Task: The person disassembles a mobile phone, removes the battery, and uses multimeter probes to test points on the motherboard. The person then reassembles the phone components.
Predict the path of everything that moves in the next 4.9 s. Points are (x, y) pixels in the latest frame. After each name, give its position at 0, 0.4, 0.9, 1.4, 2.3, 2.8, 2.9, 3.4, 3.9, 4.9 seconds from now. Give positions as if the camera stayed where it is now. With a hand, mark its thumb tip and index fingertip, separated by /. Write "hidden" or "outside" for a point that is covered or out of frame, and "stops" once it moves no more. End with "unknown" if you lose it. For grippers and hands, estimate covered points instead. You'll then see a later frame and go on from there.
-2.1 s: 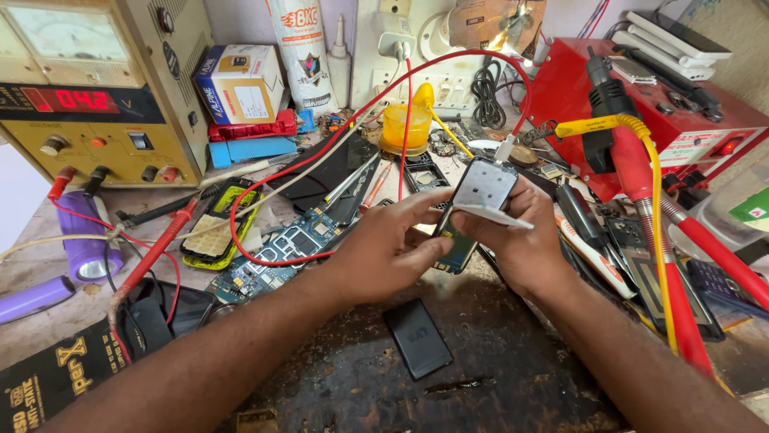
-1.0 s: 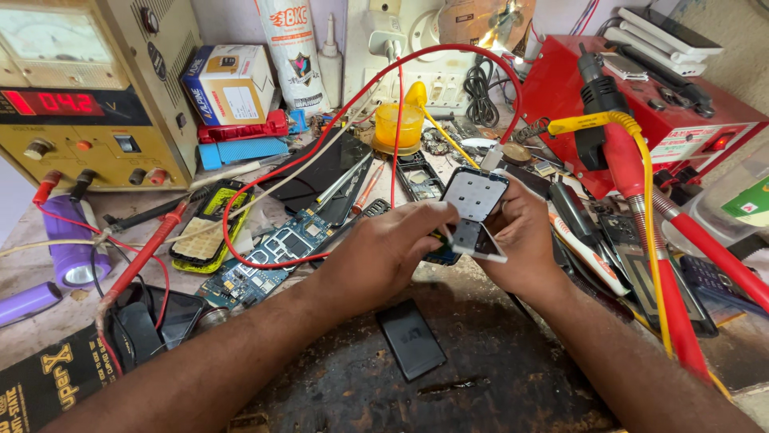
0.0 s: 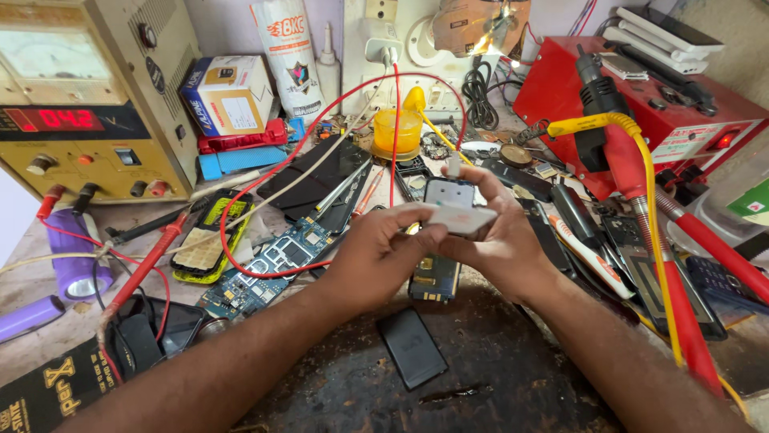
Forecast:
blue phone motherboard: (441, 238) (426, 240) (401, 207) (438, 248) (445, 232) (448, 227) (447, 226) (446, 224) (380, 198) (421, 235)
small white-backed phone display: (460, 219) (443, 196) (477, 204) (478, 247) stops
black phone back frame: (440, 243) (426, 242) (402, 210) (438, 250) (440, 240) (442, 236) (441, 236) (440, 233) (379, 197) (428, 239)
red USB charging cable: (308, 138) (298, 135) (296, 141) (328, 142) (326, 154) (328, 150) (327, 149) (323, 149) (265, 173) (265, 177)
left hand: (439, 237)/(451, 226) (429, 217)/(433, 216) (398, 197)/(372, 136) (435, 238)/(441, 203) (467, 270)/(449, 212) (468, 265)/(448, 199) (466, 259)/(441, 182) (461, 264)/(440, 203) (337, 135)/(433, 150) (442, 225)/(428, 199)
right hand: (436, 243)/(447, 177) (452, 208)/(458, 183) (484, 191)/(483, 178) (503, 168)/(468, 181) (483, 194)/(469, 202) (491, 186)/(469, 195) (483, 187)/(465, 196) (492, 188)/(471, 197) (420, 304)/(429, 295) (415, 317)/(423, 265)

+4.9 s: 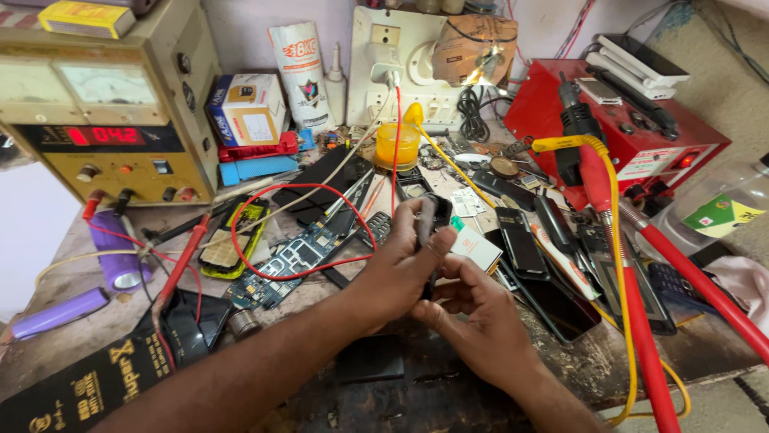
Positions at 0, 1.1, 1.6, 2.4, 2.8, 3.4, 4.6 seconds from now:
blue phone motherboard: (427, 241) (453, 281) (441, 252) (348, 170) (274, 122) (152, 172) (146, 173)
black phone back frame: (433, 244) (453, 280) (448, 254) (450, 296) stops
left hand: (444, 233)/(432, 209) (465, 258)/(475, 248) (445, 230)/(446, 225) (350, 142)/(353, 141) (270, 65)/(292, 70) (142, 134)/(177, 130) (112, 138)/(161, 127)
right hand: (420, 310)/(427, 267) (484, 269)/(468, 258) (435, 304)/(456, 252) (377, 370)/(391, 342) outside (243, 395)/(257, 389) (208, 248)/(220, 234)

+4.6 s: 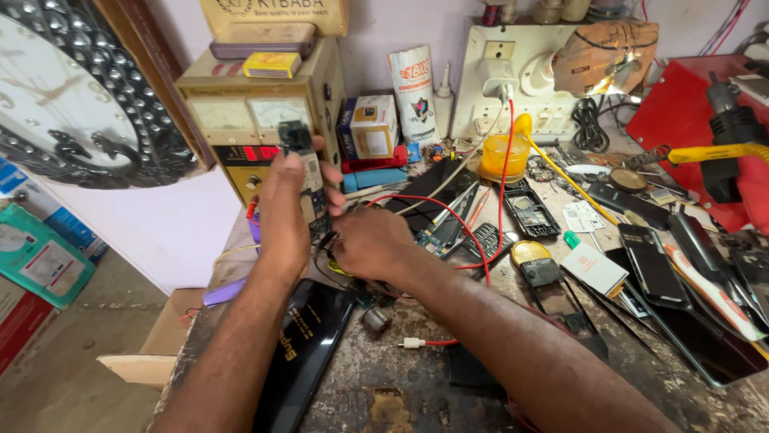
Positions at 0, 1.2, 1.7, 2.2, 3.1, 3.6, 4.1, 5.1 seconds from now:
blue phone motherboard: (308, 183) (611, 171) (594, 175) (609, 167) (644, 165) (676, 176) (643, 157) (648, 147)
black test probe: hidden (738, 218) (682, 208) outside outside outside outside outside
red test probe: hidden (722, 198) outside outside outside outside outside outside
left hand: (291, 156)/(319, 146) (662, 160)/(642, 149) (635, 155)/(642, 154) (634, 141)/(647, 149) (658, 210)/(691, 167) (684, 241)/(709, 169) (656, 206)/(683, 160) (639, 180)/(643, 153)
right hand: (339, 248)/(347, 237) (642, 227)/(672, 206) (720, 213)/(729, 166) outside outside outside outside outside

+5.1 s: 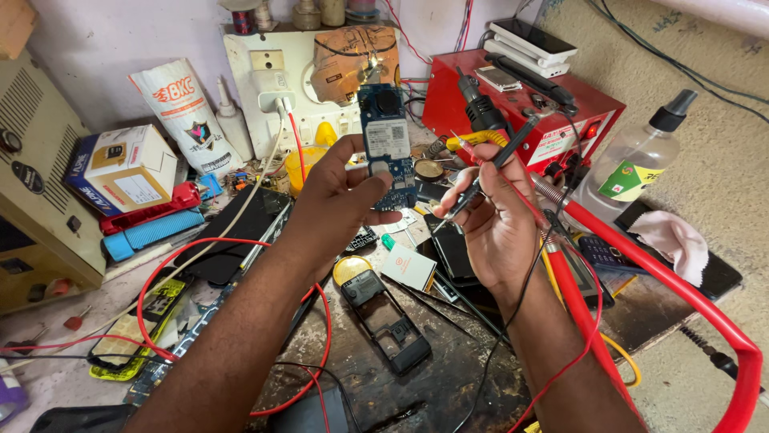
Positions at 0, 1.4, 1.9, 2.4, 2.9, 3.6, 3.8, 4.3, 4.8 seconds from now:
blue phone motherboard: (387, 146) (270, 100) (218, 81) (344, 199) (352, 183) (358, 180) (355, 181) (334, 181) (326, 181)
black test probe: (490, 171) (505, 163) (513, 163) (463, 182) (459, 181) (475, 186) (476, 188) (479, 191) (479, 198)
red test probe: (519, 196) (507, 205) (516, 204) (470, 205) (468, 199) (468, 201) (467, 205) (462, 213) (459, 213)
left hand: (387, 179)/(388, 150) (295, 113)/(293, 70) (238, 120)/(250, 92) (350, 216)/(355, 198) (362, 227)/(365, 184) (372, 224)/(383, 187) (374, 233)/(369, 173) (370, 225)/(348, 165) (367, 222)/(345, 166)
right hand: (494, 165)/(480, 153) (482, 167)/(487, 153) (490, 159)/(499, 143) (443, 175)/(448, 173) (445, 175)/(441, 170) (443, 189)/(449, 171) (445, 194)/(445, 176) (441, 198)/(442, 180) (434, 204)/(441, 187)

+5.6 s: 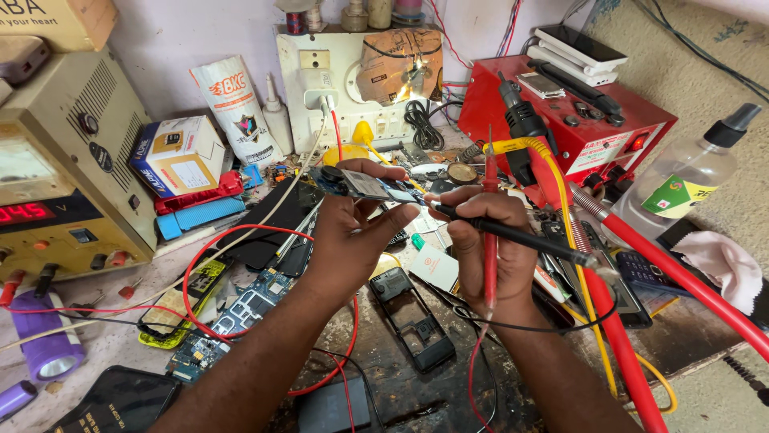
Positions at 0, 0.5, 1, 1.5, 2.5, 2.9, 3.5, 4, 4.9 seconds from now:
blue phone motherboard: (370, 186) (363, 184) (361, 184) (360, 187) (386, 201) (400, 210) (423, 225) (435, 233) (431, 229)
black test probe: (514, 235) (505, 242) (500, 247) (420, 296) (430, 301) (432, 302) (413, 324) (397, 344) (389, 344)
red test probe: (490, 231) (484, 231) (479, 235) (434, 256) (453, 274) (523, 289) (556, 169) (540, 144) (530, 138)
left hand: (414, 212)/(390, 178) (409, 210)/(386, 171) (407, 209)/(383, 166) (396, 208)/(380, 160) (431, 230)/(410, 173) (448, 241)/(428, 187) (455, 258)/(455, 207) (456, 263)/(465, 211) (453, 257)/(459, 204)
right hand: (449, 225)/(466, 209) (445, 232)/(457, 211) (429, 230)/(449, 213) (416, 266)/(405, 242) (441, 276)/(429, 257) (496, 270)/(498, 235) (515, 199)/(526, 149) (515, 185)/(518, 139) (498, 188)/(505, 147)

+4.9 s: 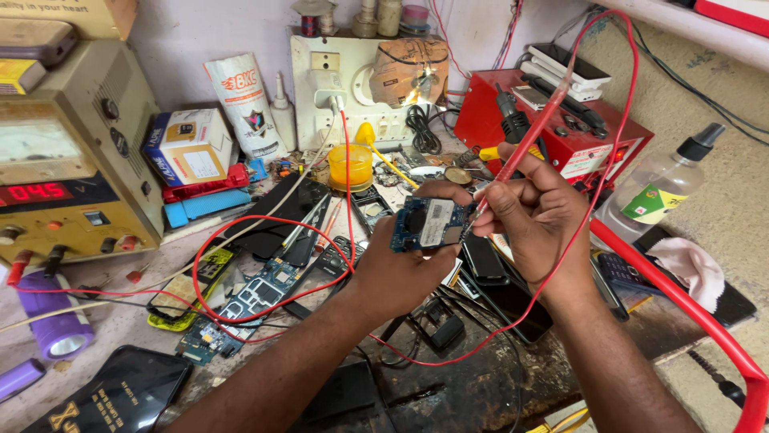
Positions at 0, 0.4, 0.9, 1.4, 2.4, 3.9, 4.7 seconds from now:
blue phone motherboard: (434, 224) (425, 225) (422, 225) (419, 222) (376, 183) (372, 252) (387, 281)
black test probe: (392, 328) (389, 329) (389, 328) (398, 317) (399, 273) (522, 203) (570, 215)
red test probe: (525, 144) (516, 148) (509, 149) (501, 165) (487, 264) (601, 226) (649, 235)
left hand: (453, 250)/(460, 202) (448, 251)/(456, 202) (445, 251)/(451, 203) (434, 258)/(445, 211) (418, 212)/(402, 162) (394, 238)/(380, 221) (513, 265)/(510, 278)
right hand: (495, 188)/(502, 153) (489, 190)/(496, 153) (480, 193)/(486, 156) (460, 214)/(474, 174) (449, 242)/(438, 236) (569, 189)/(585, 183) (619, 176)/(623, 158)

